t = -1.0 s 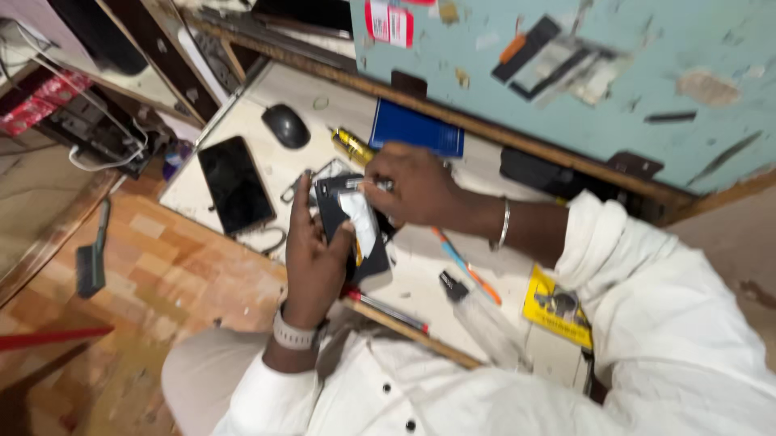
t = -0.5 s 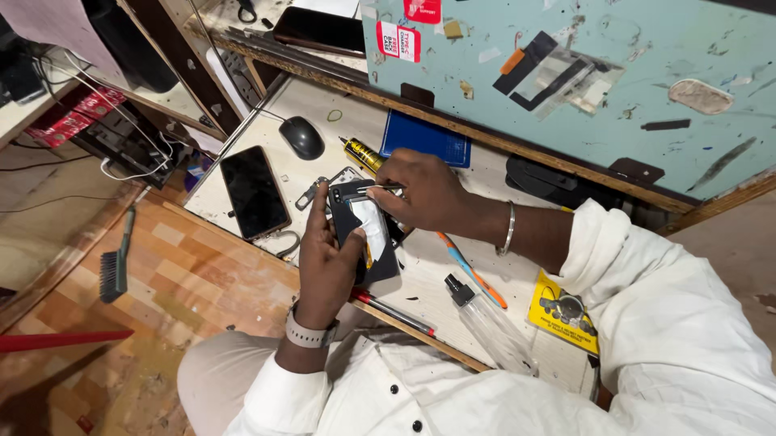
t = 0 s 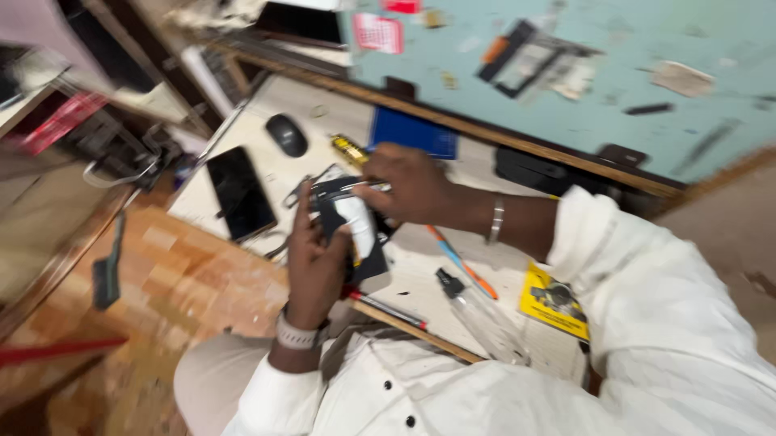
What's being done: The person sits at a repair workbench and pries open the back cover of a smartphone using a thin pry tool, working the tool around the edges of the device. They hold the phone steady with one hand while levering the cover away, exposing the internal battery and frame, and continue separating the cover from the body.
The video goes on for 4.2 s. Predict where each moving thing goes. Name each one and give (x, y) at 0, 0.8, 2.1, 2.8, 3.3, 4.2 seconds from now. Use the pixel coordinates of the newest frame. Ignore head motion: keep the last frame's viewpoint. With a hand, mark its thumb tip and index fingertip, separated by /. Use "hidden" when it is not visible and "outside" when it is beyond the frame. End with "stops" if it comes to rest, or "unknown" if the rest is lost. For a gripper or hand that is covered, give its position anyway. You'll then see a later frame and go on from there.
dark smartphone with white patch on its back: (350, 229) (346, 231) (351, 227) (351, 226) (353, 223) (314, 197)
thin metal pry tool: (370, 185) (371, 188) (370, 182) (382, 162) stops
left hand: (346, 231)/(308, 183) (338, 238)/(309, 183) (348, 228)/(311, 180) (348, 229)/(312, 179) (352, 236)/(309, 178) (279, 214)/(296, 197)
right hand: (359, 195)/(369, 182) (356, 193)/(364, 183) (363, 191)/(370, 175) (359, 172)/(368, 158) (355, 184)/(366, 166) (362, 180)/(356, 168)

